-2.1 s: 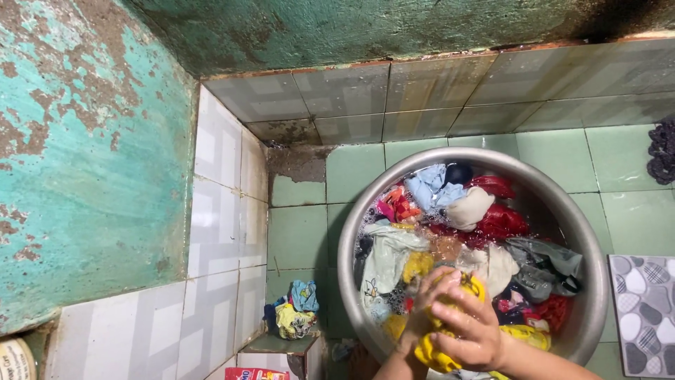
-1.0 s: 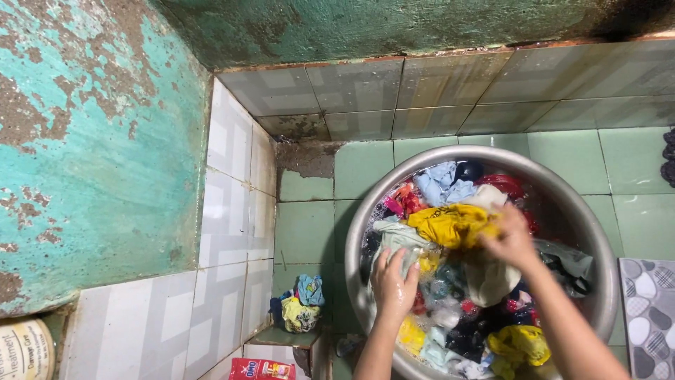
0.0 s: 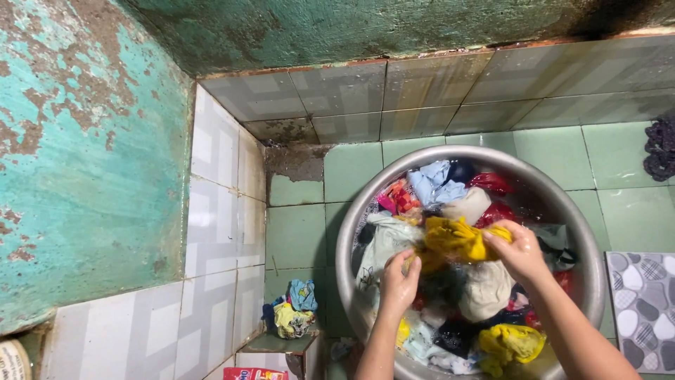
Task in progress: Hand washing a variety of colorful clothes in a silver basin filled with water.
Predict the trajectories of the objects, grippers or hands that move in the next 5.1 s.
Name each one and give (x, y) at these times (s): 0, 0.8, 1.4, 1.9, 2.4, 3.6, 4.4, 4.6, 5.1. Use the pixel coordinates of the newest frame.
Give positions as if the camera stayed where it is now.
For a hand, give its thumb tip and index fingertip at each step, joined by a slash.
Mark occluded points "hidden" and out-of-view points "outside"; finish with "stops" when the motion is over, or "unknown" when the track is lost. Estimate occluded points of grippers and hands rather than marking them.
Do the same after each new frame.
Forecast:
mustard yellow garment with black print: (459, 240) (462, 301) (490, 311) (463, 292) (468, 262) (517, 265) (443, 271) (443, 278) (448, 284)
left hand: (419, 261)/(412, 252) (449, 267)/(469, 252) (469, 292)/(475, 301) (439, 288)/(456, 277) (431, 277)/(433, 263) (455, 290)/(436, 279) (433, 321)/(430, 304) (434, 329)/(429, 316) (468, 287)/(475, 291)
right hand: (485, 238)/(484, 236) (447, 349)/(449, 305) (495, 359)/(499, 349) (498, 313)/(492, 283) (540, 281)/(549, 286) (628, 306)/(626, 307) (450, 302)/(442, 285) (448, 309)/(444, 287) (450, 303)/(443, 264)

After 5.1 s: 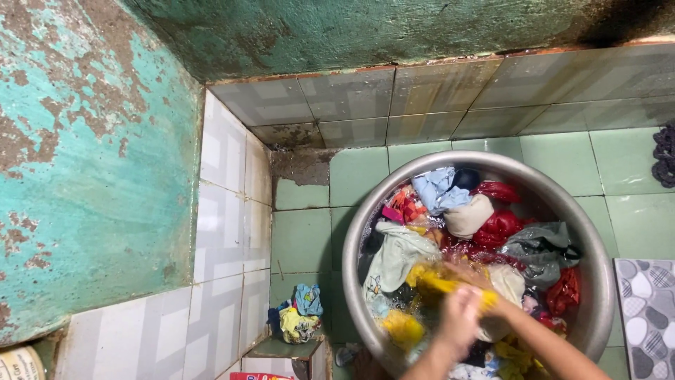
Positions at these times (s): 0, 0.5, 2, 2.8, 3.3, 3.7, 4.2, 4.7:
mustard yellow garment with black print: (449, 287) (477, 284) (464, 326) (496, 270) (506, 273) (464, 300) (306, 310) (331, 326)
teal patterned garment with red trim: hidden hidden hidden hidden hidden hidden (440, 311) (458, 290)
left hand: (470, 291)/(476, 294) (413, 265)/(420, 264) (457, 298)/(462, 297) (407, 267)/(424, 260) (434, 278)/(405, 249) (438, 296)/(442, 276) (316, 315)/(293, 303) (400, 273)/(391, 249)
right hand: (451, 306)/(444, 267) (483, 281)/(488, 256) (464, 363)/(469, 344) (602, 254)/(566, 257) (600, 275)/(590, 266) (518, 301)/(511, 282) (464, 260)/(470, 230) (424, 321)/(410, 306)

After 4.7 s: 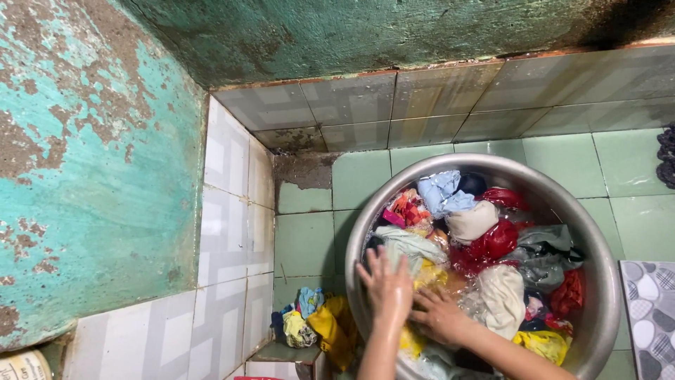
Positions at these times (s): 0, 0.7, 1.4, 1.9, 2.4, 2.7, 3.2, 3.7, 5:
teal patterned garment with red trim: (462, 294) (490, 258) (570, 312) (488, 247) (491, 266) (498, 271) (561, 292) (574, 299) (538, 314)
left hand: (403, 276)/(394, 253) (435, 299)/(425, 269) (482, 299)/(480, 283) (452, 258)/(458, 267) (469, 284)/(466, 264) (480, 285)/(474, 265) (489, 299)/(477, 276) (537, 326)/(494, 261) (506, 331)/(506, 329)
right hand: (428, 325)/(413, 310) (519, 262)/(516, 257) (658, 344)/(653, 327) (542, 259)/(535, 231) (514, 280)/(505, 260) (532, 288)/(533, 268) (611, 305)/(624, 304) (618, 336)/(618, 308) (561, 324)/(552, 299)

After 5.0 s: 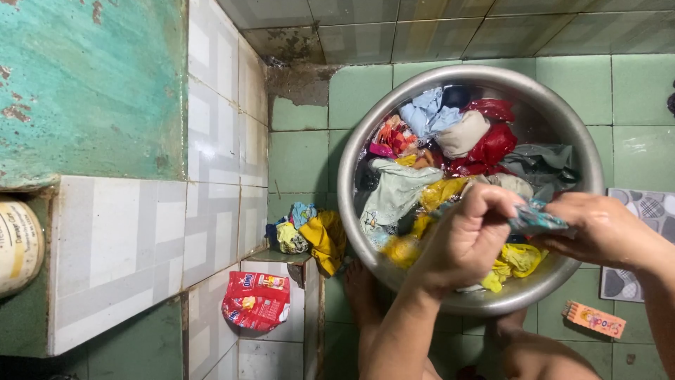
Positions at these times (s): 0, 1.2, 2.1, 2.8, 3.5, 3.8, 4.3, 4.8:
teal patterned garment with red trim: (533, 218) (492, 202) (551, 209) (457, 208) (493, 262) (528, 271) (508, 231) (519, 255)
left hand: (502, 221)/(502, 217) (434, 187)/(432, 185) (442, 190)/(443, 187) (440, 200)/(431, 197) (416, 206)/(421, 208) (427, 212)/(458, 199) (488, 220)/(500, 201) (493, 219)/(511, 227)
right hand: (549, 241)/(545, 218) (484, 232)/(475, 221) (635, 209)/(623, 188) (493, 215)/(491, 211) (616, 218)/(560, 254) outside/(629, 265) (493, 255)/(496, 225) (493, 274)/(500, 248)

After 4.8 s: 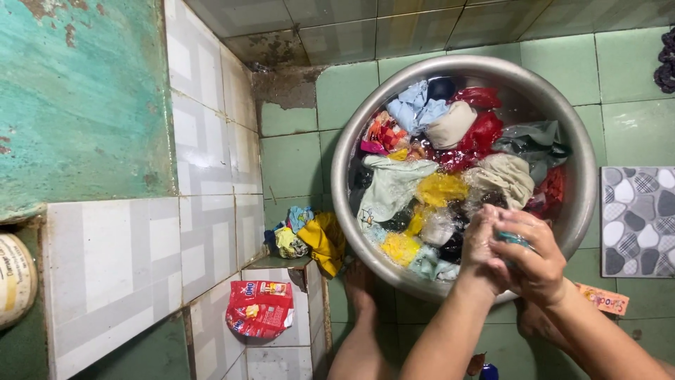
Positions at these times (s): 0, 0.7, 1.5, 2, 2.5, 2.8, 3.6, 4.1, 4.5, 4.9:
teal patterned garment with red trim: (510, 241) (507, 206) (480, 209) (483, 218) (484, 236) (491, 235) (519, 233) (485, 244) (528, 228) (566, 217)
left hand: (483, 208)/(502, 214) (481, 213)/(476, 199) (432, 207)/(429, 199) (450, 201)/(491, 190) (472, 202)/(487, 179) (481, 206)/(499, 214) (492, 211)/(486, 215) (357, 226)/(396, 236) (362, 217)/(386, 223) (543, 267)/(528, 198)
right hand: (485, 262)/(490, 236) (553, 178)/(538, 187) (505, 201)/(494, 200) (492, 238)/(485, 219) (472, 254)/(482, 216) (478, 251)/(483, 235) (525, 247)/(535, 224) (544, 250)/(547, 226) (613, 233)/(611, 229) (609, 237)/(620, 223)

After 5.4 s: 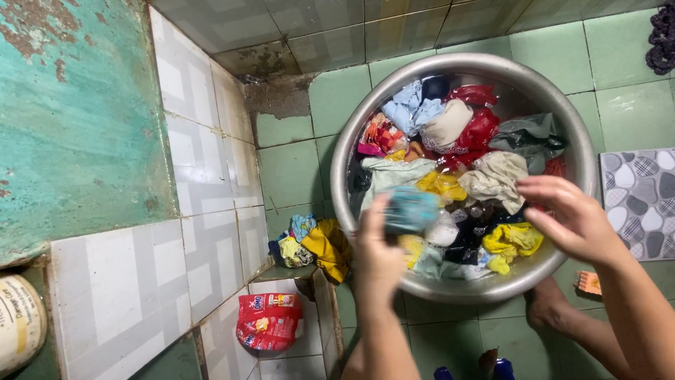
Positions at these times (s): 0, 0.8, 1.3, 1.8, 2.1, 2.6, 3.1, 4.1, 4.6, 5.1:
teal patterned garment with red trim: (409, 210) (302, 254) stops
cream and brown garment: (495, 179) (464, 209) (451, 221) (482, 222) (543, 257) (480, 228) (496, 241) (465, 215) (551, 219) (568, 219)
left hand: (398, 229)/(394, 193) (373, 230)/(357, 217) (424, 242)/(410, 227) (427, 214)/(423, 207) (416, 215)/(424, 201) (450, 219)/(481, 202) (471, 225)/(477, 236) (481, 231)/(482, 210) (468, 227)/(429, 182) (487, 252)/(484, 219)
right hand: (528, 219)/(521, 196) (463, 230)/(464, 226) (465, 234)/(457, 226) (520, 216)/(512, 214) (569, 283)/(572, 249) (458, 279)/(462, 245) (504, 235)/(501, 240) (484, 277)/(489, 236) (563, 275)/(550, 255) (532, 292)/(523, 279)

